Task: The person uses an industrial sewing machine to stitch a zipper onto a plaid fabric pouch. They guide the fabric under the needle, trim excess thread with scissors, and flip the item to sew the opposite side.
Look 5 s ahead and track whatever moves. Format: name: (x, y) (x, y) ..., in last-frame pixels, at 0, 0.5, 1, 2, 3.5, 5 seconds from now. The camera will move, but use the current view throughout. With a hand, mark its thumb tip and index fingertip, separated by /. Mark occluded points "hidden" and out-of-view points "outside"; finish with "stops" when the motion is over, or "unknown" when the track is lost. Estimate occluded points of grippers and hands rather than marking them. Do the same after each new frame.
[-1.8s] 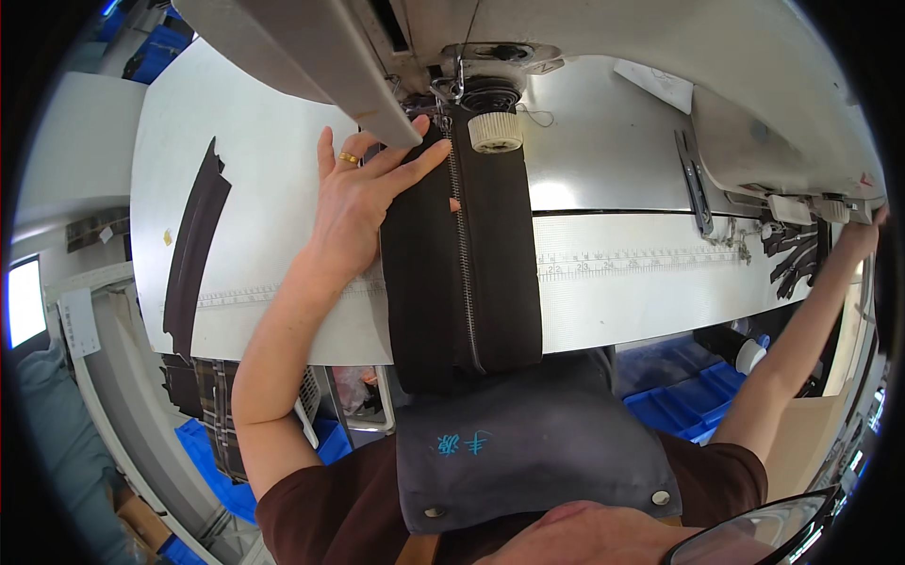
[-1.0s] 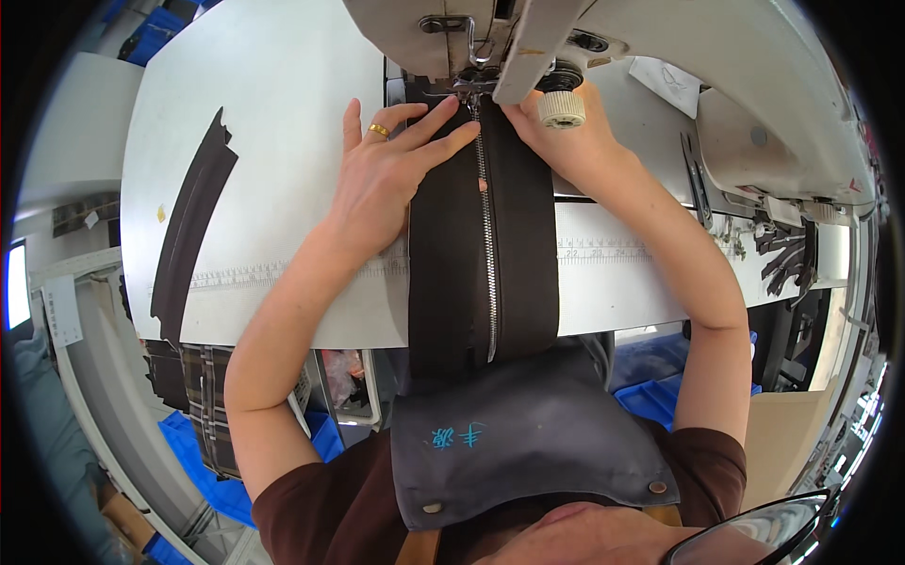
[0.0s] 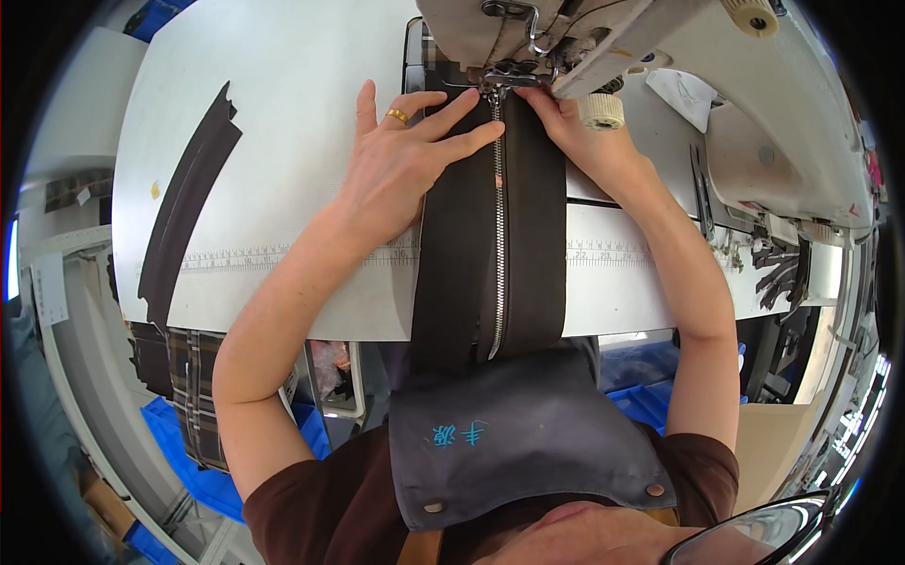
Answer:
right hand: (536, 99)/(540, 102) (528, 94)/(533, 85) (597, 71)/(593, 87) (567, 107)/(574, 96) (545, 131)/(521, 107) (525, 307)/(502, 279)

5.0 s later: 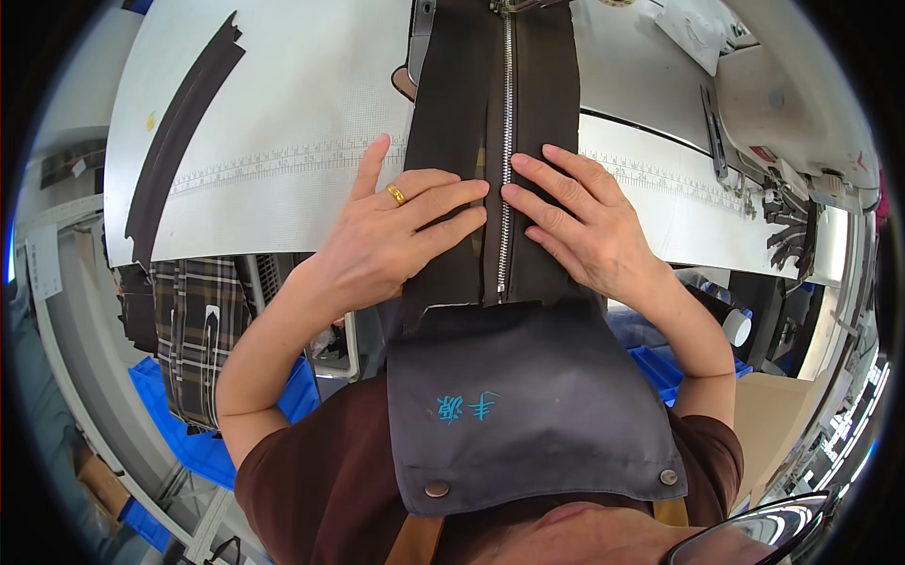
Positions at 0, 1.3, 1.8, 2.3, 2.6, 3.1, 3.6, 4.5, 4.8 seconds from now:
plaid panel with zipper and dark lining: (502, 162) (504, 142) (507, 129) (507, 94) (506, 68) (505, 58) (498, 95) (500, 98) (486, 72)
left hand: (433, 237)/(467, 212) (462, 74)/(483, 42) (472, 74)/(482, 45) (476, 87)/(484, 53) (467, 80)/(481, 55) (466, 79)/(482, 54) (470, 66)/(483, 45) (485, 34)/(490, 23) (485, 24)/(486, 21)
right hand: (535, 230)/(511, 191) (521, 264)/(497, 226) (531, 256)/(502, 220) (520, 257)/(503, 214) (539, 213)/(504, 175) (541, 141)/(506, 108) (535, 76)/(505, 49) (505, 46)/(506, 27) (512, 128)/(507, 97)

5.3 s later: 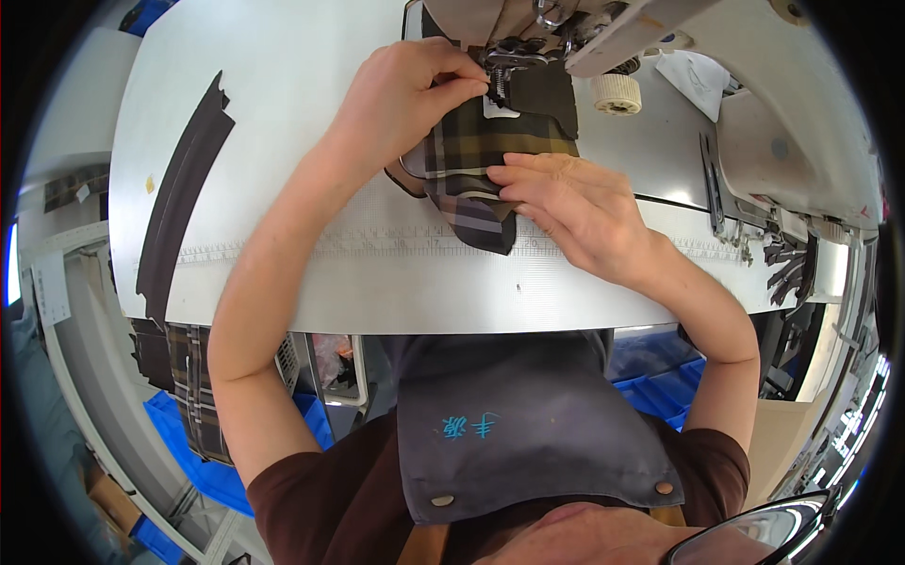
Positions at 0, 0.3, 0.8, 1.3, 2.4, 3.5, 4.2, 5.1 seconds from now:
plaid panel with zipper and dark lining: (484, 144) (485, 145) (489, 161) (492, 153) (491, 143) (457, 105) (368, 195) (362, 211)
metal thread snips: (711, 185) (711, 185) (711, 185) (711, 185) (711, 185) (698, 159) (636, 232) hidden
left hand: (474, 85)/(473, 79) (479, 86)/(473, 82) (468, 106)/(482, 91) (448, 96)/(480, 85) (444, 90)/(474, 81) (420, 112)/(429, 104) (408, 311)/(413, 312) (242, 243)/(266, 197)
right hand: (516, 208)/(519, 191) (509, 211)/(512, 197) (530, 193)/(516, 169) (541, 126)/(505, 93) (538, 117)/(497, 87) (691, 180)/(700, 160) (602, 226)/(622, 192) (525, 259)/(492, 205)

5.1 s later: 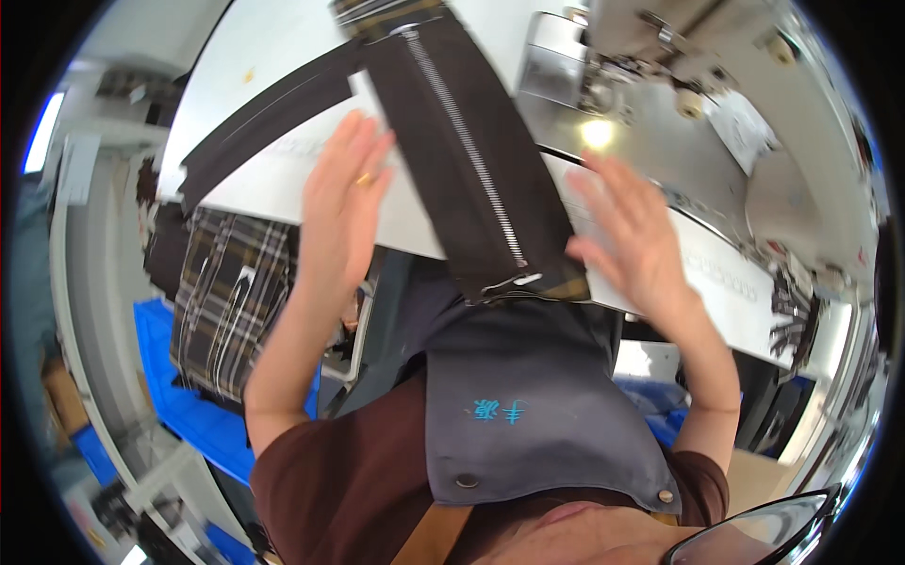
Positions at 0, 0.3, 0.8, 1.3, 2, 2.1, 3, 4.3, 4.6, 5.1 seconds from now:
plaid panel with zipper and dark lining: (464, 153) (504, 160) (233, 420) hidden hidden hidden hidden hidden hidden hidden
plaid panel with zipper slot: hidden (230, 297) (230, 297) (236, 276) (529, 207) (532, 209) (552, 217) (561, 219) (562, 217) (569, 215)
left hand: (353, 134)/(376, 115) (505, 107)/(476, 115) (177, 356)/(156, 346) (178, 249)/(179, 249) outside (481, 7)/outside (543, 109)/(552, 92) (559, 130)/(567, 113) (560, 149)/(577, 124) (563, 175)/(577, 145)
right hand: (580, 239)/(572, 180) (546, 271)/(530, 221) (704, 171)/(701, 147) (704, 178)/(705, 159) (578, 218)/(576, 171) (579, 226)/(586, 170) (633, 166)/(625, 138) (646, 114)/(650, 112) (643, 127)/(654, 120) (625, 199)/(636, 183)

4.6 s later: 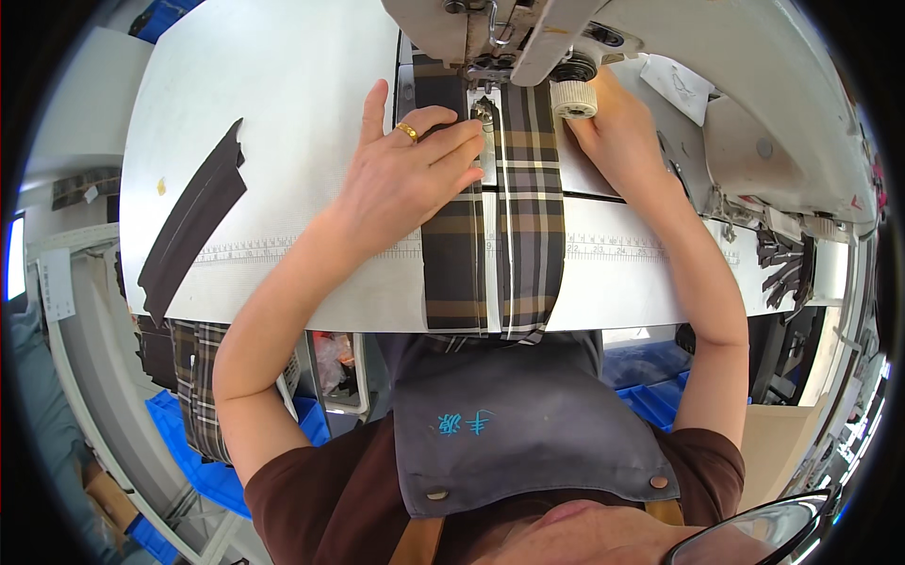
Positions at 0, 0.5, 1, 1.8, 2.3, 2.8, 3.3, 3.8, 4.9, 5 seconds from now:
plaid panel with zipper slot: (493, 237) (495, 238) (504, 236) (474, 221) (464, 216) (469, 218) (485, 229) stops
brown metal-toothed zipper: hidden hidden hidden hidden hidden (743, 267) (757, 310) (605, 206) (522, 249) (556, 248)
bundle of brown zippers: (785, 268) (785, 268) (785, 268) (786, 259) (760, 260) stops
left hand: (468, 169)/(477, 136) (479, 196)/(484, 158) (492, 260)/(511, 203) (438, 186)/(473, 181) (436, 182)/(471, 176) (437, 186)/(474, 178) (547, 275)/(580, 197) (479, 393)/(500, 369) (517, 352)/(553, 280) (474, 286)/(511, 258)
right hand: (558, 110)/(570, 97) (545, 212)/(553, 192) (530, 191)/(509, 145) (769, 241)/(784, 228) (767, 256)/(774, 245) (762, 262)/(761, 251) (752, 313)/(755, 299) (630, 185)/(632, 143) (523, 151)/(499, 128) (533, 137)/(516, 119)

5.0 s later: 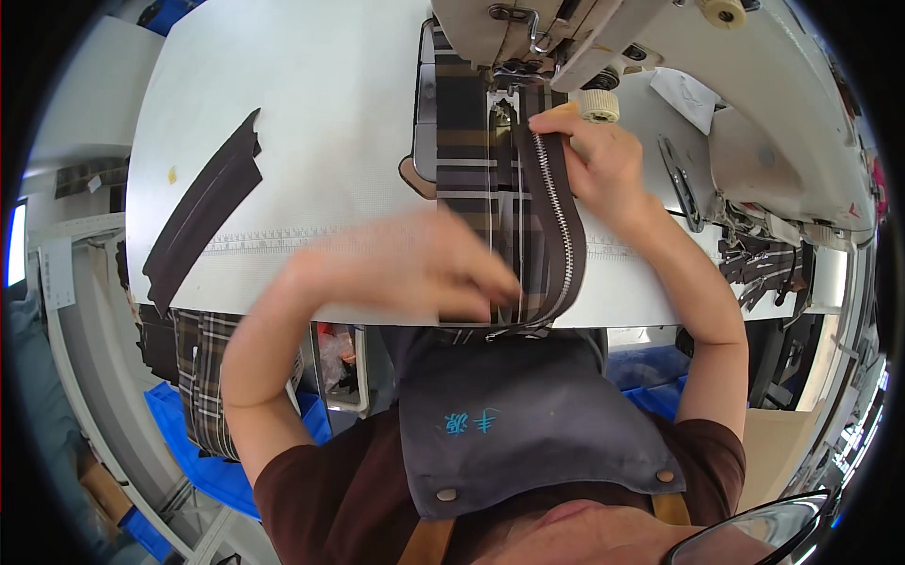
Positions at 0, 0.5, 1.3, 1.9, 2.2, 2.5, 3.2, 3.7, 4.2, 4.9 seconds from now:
plaid panel with zipper slot: (502, 226) (497, 240) (497, 239) (500, 225) (504, 210) (506, 216) (494, 233) (526, 253) (532, 250) (535, 249)
brown metal-toothed zipper: (566, 247) (514, 225) (512, 226) (522, 225) (530, 216) (530, 225) (513, 232) stops
dark brown fabric strip: (209, 215) (209, 215) (209, 215) (209, 215) (203, 223) (196, 227) (398, 255) (452, 240) (456, 237) (461, 235)
left hand: (488, 283)/(524, 256) (468, 150)/(478, 132) (463, 152)/(484, 127) (442, 161)/(471, 136) (229, 187)/(218, 183) (214, 185)/(204, 184) (361, 209)/(400, 173) (444, 146)/(481, 120) (447, 146)/(479, 122) (447, 156)/(496, 123)
right hand: (545, 138)/(529, 121) (523, 145)/(508, 128) (522, 153)/(506, 130) (536, 150)/(514, 124) (522, 150)/(516, 122) (520, 150)/(516, 123) (510, 154)/(508, 128) (512, 159)/(506, 129) (511, 162)/(505, 129) (510, 162)/(506, 119)

